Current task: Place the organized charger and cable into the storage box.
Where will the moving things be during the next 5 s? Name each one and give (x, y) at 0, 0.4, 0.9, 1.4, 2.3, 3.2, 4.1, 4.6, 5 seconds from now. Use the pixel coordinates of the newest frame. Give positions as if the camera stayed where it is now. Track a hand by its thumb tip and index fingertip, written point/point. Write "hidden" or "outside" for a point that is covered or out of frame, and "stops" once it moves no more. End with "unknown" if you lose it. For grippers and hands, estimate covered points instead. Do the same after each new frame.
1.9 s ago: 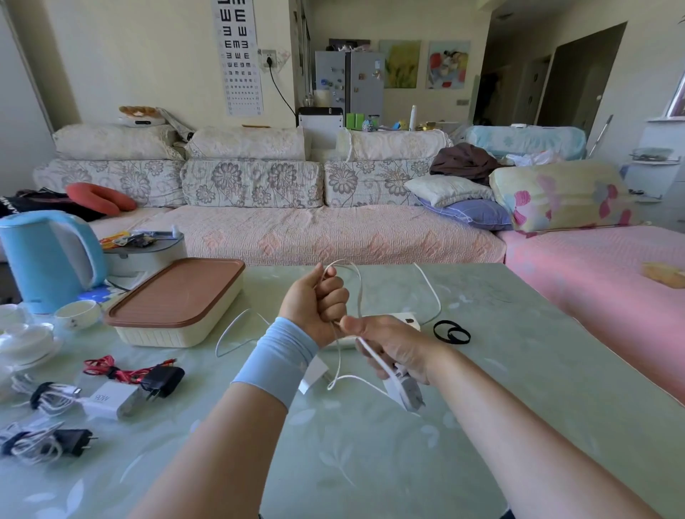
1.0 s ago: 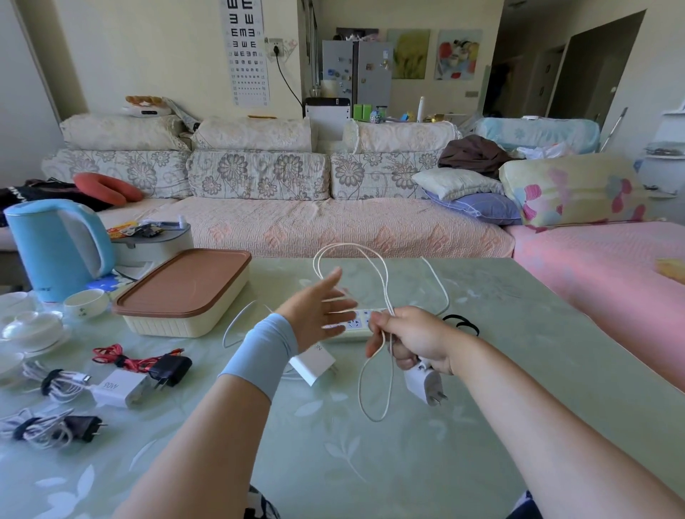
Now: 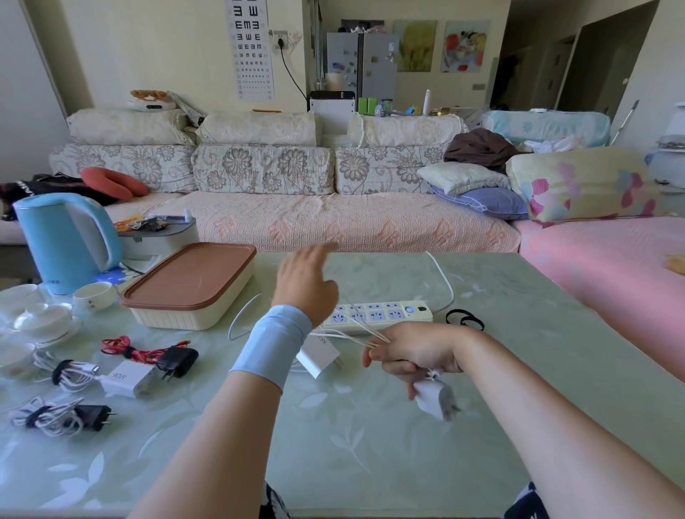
white rounded charger with cable: (432, 396) (447, 367) (404, 360) (408, 383) (400, 371) (363, 352) (353, 362) (345, 368) (342, 370)
black velcro cable tie: (461, 318) (461, 318) (461, 318) (461, 318) (461, 318) (461, 318) (400, 342) (376, 340) (375, 341)
black velcro cable tie: (473, 323) (473, 323) (473, 323) (473, 323) (473, 323) (473, 323) (407, 342) (395, 338) (410, 352)
left hand: (324, 281)/(336, 242) (375, 315)/(359, 330) (350, 273)/(357, 280) (366, 268)/(375, 279) (325, 248)/(348, 272) (367, 279)/(372, 294) (396, 326)/(395, 321) (370, 326)/(358, 331) (371, 321)/(360, 330)
right hand: (369, 352)/(365, 366) (391, 309)/(390, 324) (379, 296)/(384, 321) (360, 356)/(352, 362) (357, 321)/(367, 342) (420, 326)/(407, 325) (404, 340)/(397, 324) (394, 330)/(385, 323) (394, 349)/(388, 348)

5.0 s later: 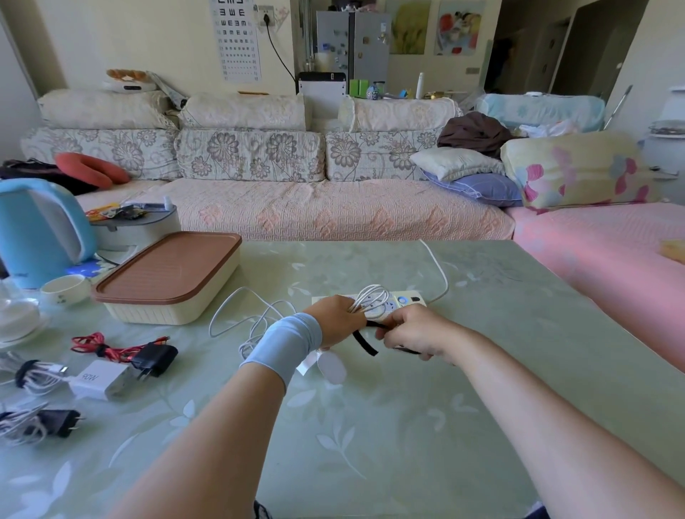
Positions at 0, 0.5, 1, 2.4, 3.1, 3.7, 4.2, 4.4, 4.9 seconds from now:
black velcro cable tie: (365, 336) (362, 321) (357, 307) (354, 292) (356, 296) (371, 308) (367, 308) (377, 315) (336, 295)
black velcro cable tie: (402, 347) (393, 344) (383, 354) (410, 344) stops
left hand: (361, 314)/(350, 324) (352, 319)/(339, 324) (351, 312)/(333, 317) (360, 304)/(374, 308) (347, 276)/(364, 293) (370, 293)/(362, 320) (368, 290)/(366, 314) (373, 310)/(365, 330) (330, 298)/(335, 312)
right hand: (386, 343)/(380, 342) (375, 321)/(375, 324) (383, 346)/(377, 337) (357, 300)/(362, 300) (371, 317)/(365, 321) (397, 292)/(377, 294) (374, 303)/(374, 302) (378, 305)/(382, 299) (340, 315)/(335, 315)

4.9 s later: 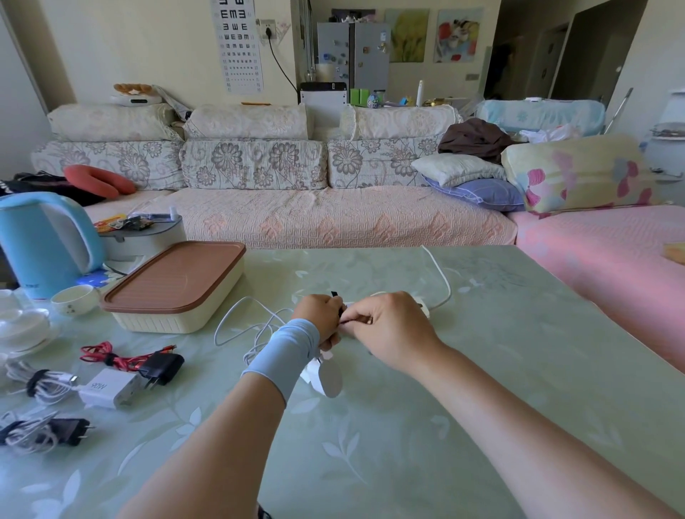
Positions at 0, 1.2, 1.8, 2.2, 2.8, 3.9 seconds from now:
white rounded charger with cable: (326, 376) (332, 339) (331, 339) (353, 341) (364, 336) (348, 353)
black velcro cable tie: (338, 304) (341, 283) (345, 275) (353, 281) (365, 279) (359, 286)
left hand: (333, 306)/(338, 320) (333, 261)/(344, 277) (343, 254)/(355, 270) (339, 267)/(318, 250) (358, 285)/(362, 281) (354, 290)/(361, 283)
right hand: (343, 323)/(338, 323) (352, 295)/(374, 312) (357, 283)/(353, 299) (363, 283)/(365, 301) (365, 282)/(365, 286) (370, 294)/(367, 293)

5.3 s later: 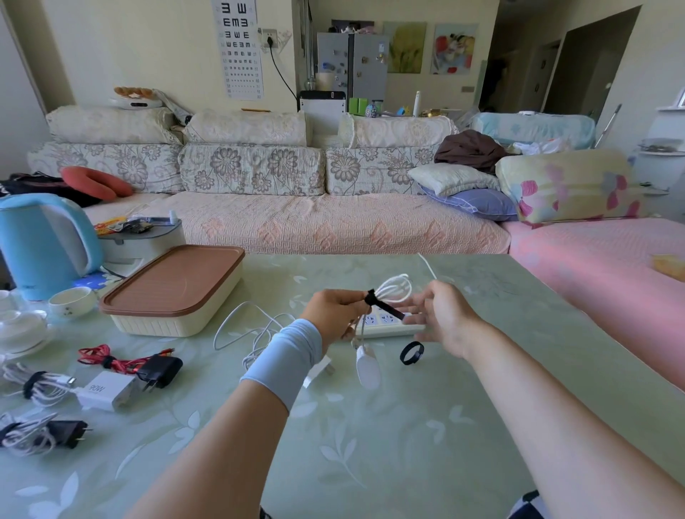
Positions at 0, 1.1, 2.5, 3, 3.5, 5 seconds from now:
white rounded charger with cable: (367, 367) (310, 441) outside outside outside outside
white square charger with cable: (316, 370) (316, 370) (316, 370) (316, 370) (295, 379) (359, 430)
black velcro cable tie: (376, 301) (364, 326) (215, 358) (200, 408) stops
left hand: (367, 308)/(376, 299) (359, 332)/(360, 336) (174, 386)/(169, 376) (130, 443)/(170, 401) (226, 370)/(232, 341) (239, 364)/(232, 366)
right hand: (415, 296)/(388, 308) (350, 316)/(358, 312) (201, 369)/(216, 371) (195, 420)/(198, 405) (276, 354)/(278, 331) (283, 407)/(273, 407)

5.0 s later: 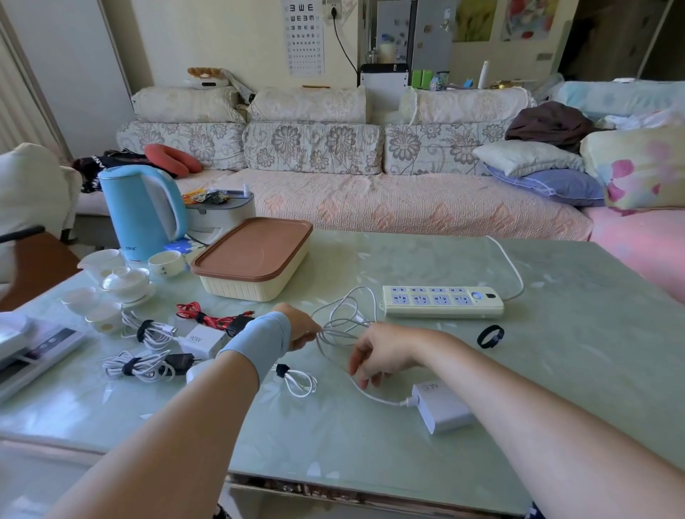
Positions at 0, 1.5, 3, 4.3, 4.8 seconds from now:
white square charger with cable: (442, 406) (429, 393) (400, 382) stops
left hand: (317, 330)/(312, 331) (291, 295)/(296, 303) (334, 277)/(339, 289) (321, 238)/(309, 265) (260, 234)/(270, 256)
right hand: (362, 374)/(352, 373) (441, 247)/(425, 222) (360, 269)/(386, 284) (421, 283)/(406, 284) (379, 308)/(393, 330)

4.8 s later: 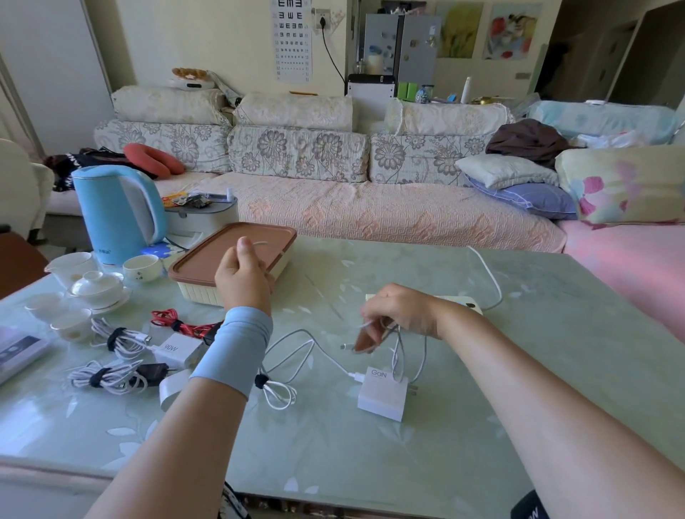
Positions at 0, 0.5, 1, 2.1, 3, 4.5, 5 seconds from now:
white square charger with cable: (382, 394) (382, 393) (383, 394) (386, 376) (386, 376) (373, 385) (377, 369)
left hand: (241, 241)/(252, 264) (325, 294)/(354, 259) (327, 283)/(338, 286) (314, 279)/(328, 244) (268, 287)/(264, 252) (264, 316)/(302, 301) (310, 305)/(348, 275)
right hand: (361, 318)/(374, 340) (348, 283)/(370, 310) (381, 321)/(368, 304) (381, 278)/(369, 279) (370, 288)/(375, 311) (324, 350)/(340, 350) (361, 316)/(354, 334)

